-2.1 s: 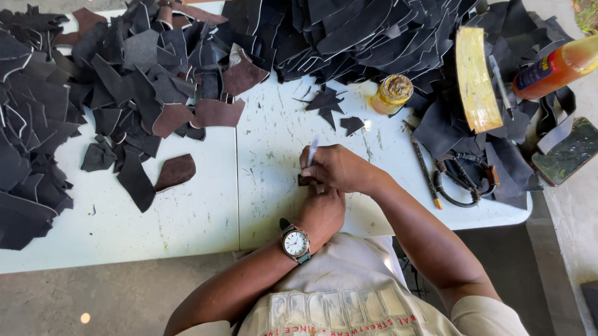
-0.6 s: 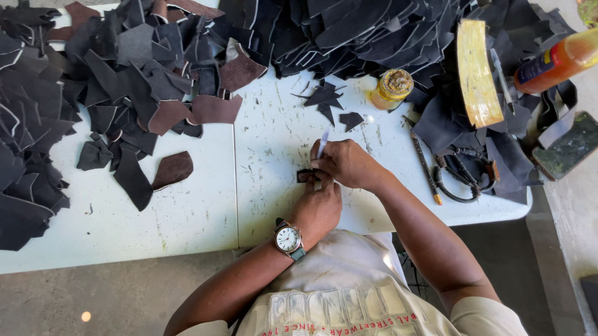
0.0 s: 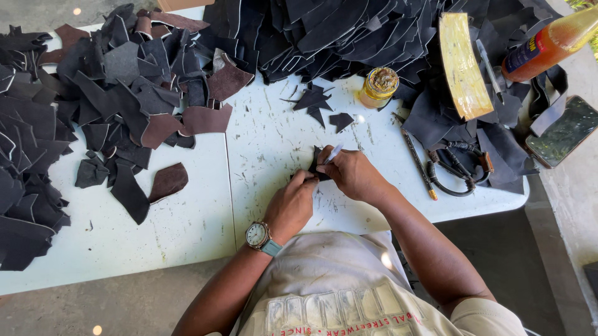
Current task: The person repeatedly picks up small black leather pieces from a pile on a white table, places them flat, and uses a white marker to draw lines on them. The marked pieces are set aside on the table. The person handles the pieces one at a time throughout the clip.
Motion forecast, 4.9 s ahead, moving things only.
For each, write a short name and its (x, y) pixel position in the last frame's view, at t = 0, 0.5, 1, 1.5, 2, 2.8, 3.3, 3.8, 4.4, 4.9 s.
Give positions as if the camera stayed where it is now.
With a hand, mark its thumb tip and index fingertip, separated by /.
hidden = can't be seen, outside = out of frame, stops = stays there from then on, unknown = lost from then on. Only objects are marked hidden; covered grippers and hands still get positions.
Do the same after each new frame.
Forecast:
white marker pen: (333, 154) (338, 159) (336, 166) (336, 149) (365, 137) (326, 160) (337, 163) (335, 167) stops
small brown template strip: hidden hidden (305, 177) (302, 177) (259, 145) (282, 172) (319, 189) (320, 188) (320, 189) (279, 170)
triangular black leather piece: (318, 166) (318, 159) (317, 160) (319, 166) (329, 153) (319, 182) (317, 193) (316, 193) (315, 193) (325, 178)
left hand: (308, 191)/(315, 182) (304, 181)/(311, 177) (296, 174)/(308, 175) (295, 188)/(294, 173) (253, 154)/(250, 150) (273, 178)/(273, 173) (310, 188)/(306, 189) (307, 191)/(306, 183) (306, 195)/(303, 189) (269, 181)/(267, 180)
right hand: (320, 168)/(322, 163) (323, 175)/(325, 169) (319, 178)/(319, 175) (343, 164)/(331, 153) (342, 155)/(343, 154) (336, 174)/(332, 166) (341, 176)/(342, 163) (337, 185)/(340, 170) (337, 186)/(342, 170) (346, 181)/(340, 161)

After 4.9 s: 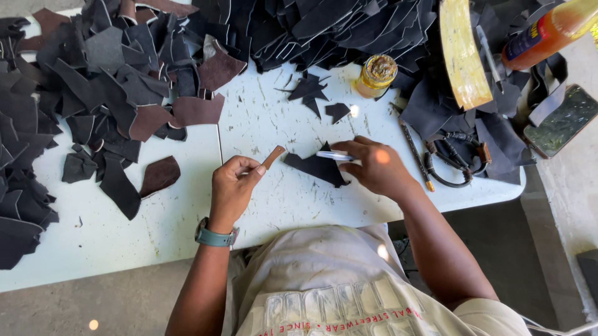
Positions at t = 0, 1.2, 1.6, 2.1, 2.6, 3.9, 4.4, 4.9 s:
white marker pen: (335, 156) (323, 185) (325, 204) (325, 209) (325, 209) (322, 205) (321, 160) (295, 162)
small brown template strip: (272, 158) (300, 179) (307, 181) (311, 184) (312, 184) (313, 179) hidden hidden
triangular black leather piece: (320, 166) (304, 166) (308, 167) (309, 167) (309, 167) (306, 165) (297, 182) (299, 175)
left hand: (262, 169)/(259, 169) (289, 182)/(288, 180) (299, 191)/(296, 176) (301, 192)/(302, 186) (302, 192)/(304, 186) (302, 204)/(313, 178) (325, 213)/(317, 193) (329, 218)/(326, 215)
right hand: (341, 170)/(335, 149) (333, 190)/(329, 177) (337, 201)/(328, 183) (338, 210)/(324, 180) (336, 209)/(321, 182) (336, 210)/(326, 182) (308, 178)/(306, 171) (296, 182)/(297, 176)

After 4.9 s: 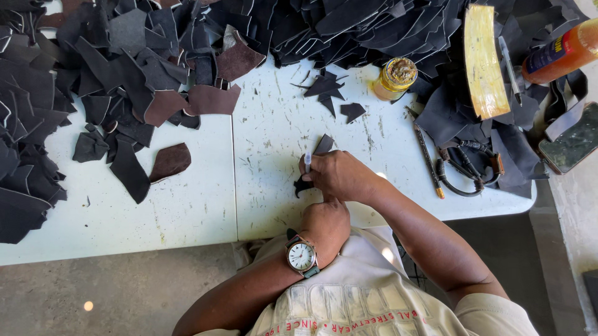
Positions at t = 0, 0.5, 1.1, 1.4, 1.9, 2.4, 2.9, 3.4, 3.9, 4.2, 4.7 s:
white marker pen: (307, 161) (320, 155) (324, 152) (324, 149) (351, 159) (359, 160) (347, 174) (351, 177) (343, 178) (357, 173) (323, 142)
triangular black leather piece: (308, 175) (307, 179) (311, 172) (308, 175) (319, 163) (323, 158) (323, 155) (323, 154) (324, 154) (322, 155) (321, 166)
left hand: (336, 220)/(333, 216) (334, 214)/(329, 190) (331, 210)/(327, 182) (330, 207)/(328, 179) (325, 201)/(331, 180) (318, 186)/(328, 184) (316, 178)/(328, 179) (312, 177)/(327, 179) (313, 177)/(325, 179) (312, 176)/(332, 178) (312, 188)/(307, 181)
right hand: (307, 180)/(309, 174) (310, 177)/(313, 173) (322, 174)/(327, 168) (318, 171)/(323, 167) (342, 175)/(343, 168) (346, 177)/(348, 173) (325, 186)/(331, 180) (333, 185)/(332, 181) (324, 188)/(325, 182) (341, 183)/(342, 180) (330, 153)/(335, 143)

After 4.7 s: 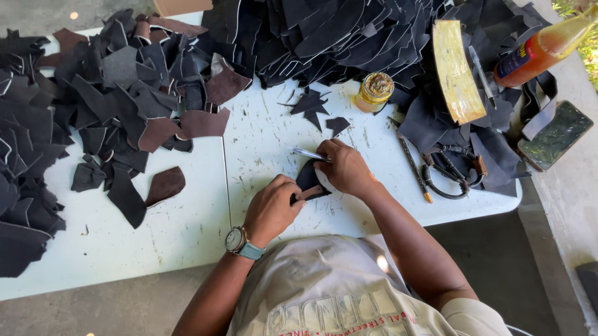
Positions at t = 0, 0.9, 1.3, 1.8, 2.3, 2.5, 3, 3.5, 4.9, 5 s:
white marker pen: (311, 155) (351, 121) (343, 130) (333, 160) (322, 222) (321, 221) (322, 222) (320, 218) (314, 216) (314, 216)
small brown template strip: (311, 192) (271, 167) (276, 174) (302, 190) stops
triangular black leather piece: (310, 178) (306, 167) (305, 171) (307, 184) stops
left hand: (302, 200)/(297, 193) (265, 181)/(261, 180) (270, 183)/(266, 181) (296, 198)/(291, 182) (293, 197)/(287, 180) (293, 197)/(287, 177) (294, 202)/(284, 175) (294, 197)/(286, 176) (263, 193)/(270, 177) (274, 201)/(286, 185)
right hand: (319, 165)/(323, 155) (328, 146)/(335, 142) (323, 150)/(329, 146) (327, 178)/(334, 162) (333, 225)/(322, 205) (333, 224)/(322, 204) (333, 225)/(322, 204) (330, 223)/(316, 193) (328, 221)/(315, 189) (329, 219)/(315, 188)

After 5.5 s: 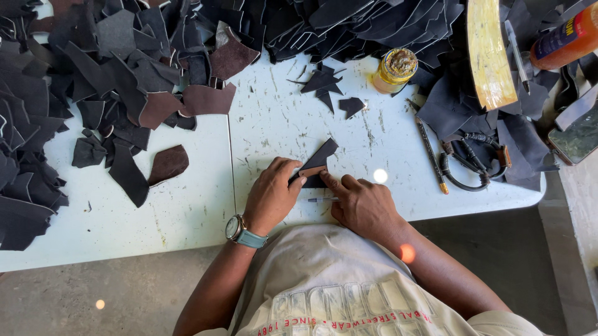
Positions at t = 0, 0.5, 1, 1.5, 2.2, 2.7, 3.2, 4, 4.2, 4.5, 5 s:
white marker pen: (322, 200) (324, 198) (376, 172) (330, 149) (299, 154) (315, 145) (303, 145) (341, 141) (347, 146) (348, 144) (347, 150)
triangular black leather piece: (316, 165) (316, 165) (319, 164) (304, 177) (303, 178) (303, 177) (301, 178) (318, 160) (327, 159) stops
left hand: (304, 178)/(298, 162) (294, 176)/(297, 162) (294, 184)/(313, 170) (340, 205)/(330, 187) (336, 211)/(336, 208) (333, 201)/(321, 172) (332, 202)/(322, 171) (318, 192)/(314, 175) (314, 188)/(318, 174) stops
right hand: (337, 204)/(324, 170) (338, 203)/(327, 170) (383, 182)/(369, 166) (317, 164)/(316, 158) (298, 174)/(301, 167) (310, 163)/(313, 159) (304, 165)/(307, 156) (332, 158)/(333, 153) (333, 160)/(336, 154) (335, 160)/(337, 155) (335, 168)/(337, 160)

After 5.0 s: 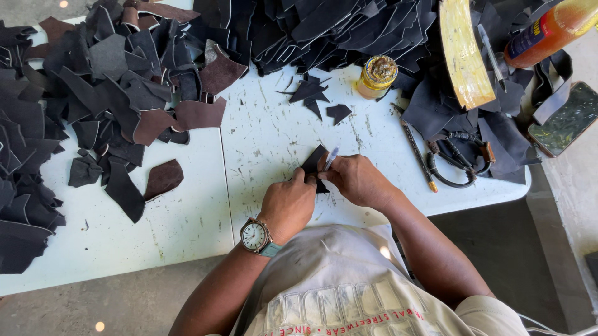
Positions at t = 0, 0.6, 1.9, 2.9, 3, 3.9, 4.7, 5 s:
white marker pen: (331, 159) (329, 169) (329, 160) (309, 126) (325, 133) (328, 168) (311, 152) (306, 154)
small brown template strip: hidden hidden hidden (308, 177) (298, 159) (306, 173) (297, 159) (293, 161)
triangular black leather piece: (315, 166) (308, 175) (310, 171) (305, 159) (296, 142) (264, 106) stops
bunch of jagged black leather offcuts: (309, 91) (309, 91) (309, 91) (324, 98) (343, 105) (366, 129) stops
left hand: (305, 194)/(306, 188) (293, 178)/(306, 178) (297, 178)/(305, 175) (300, 183)/(292, 180) (293, 164)/(284, 163) (305, 180)/(299, 176) (190, 109)/(170, 100) (160, 71)/(129, 31)
right hand: (321, 176)/(322, 169) (310, 183)/(310, 179) (323, 176)/(319, 168) (325, 118)/(312, 101) (340, 129)/(328, 107) (325, 173)/(320, 164) (308, 160)/(311, 155) (303, 164)/(294, 158)

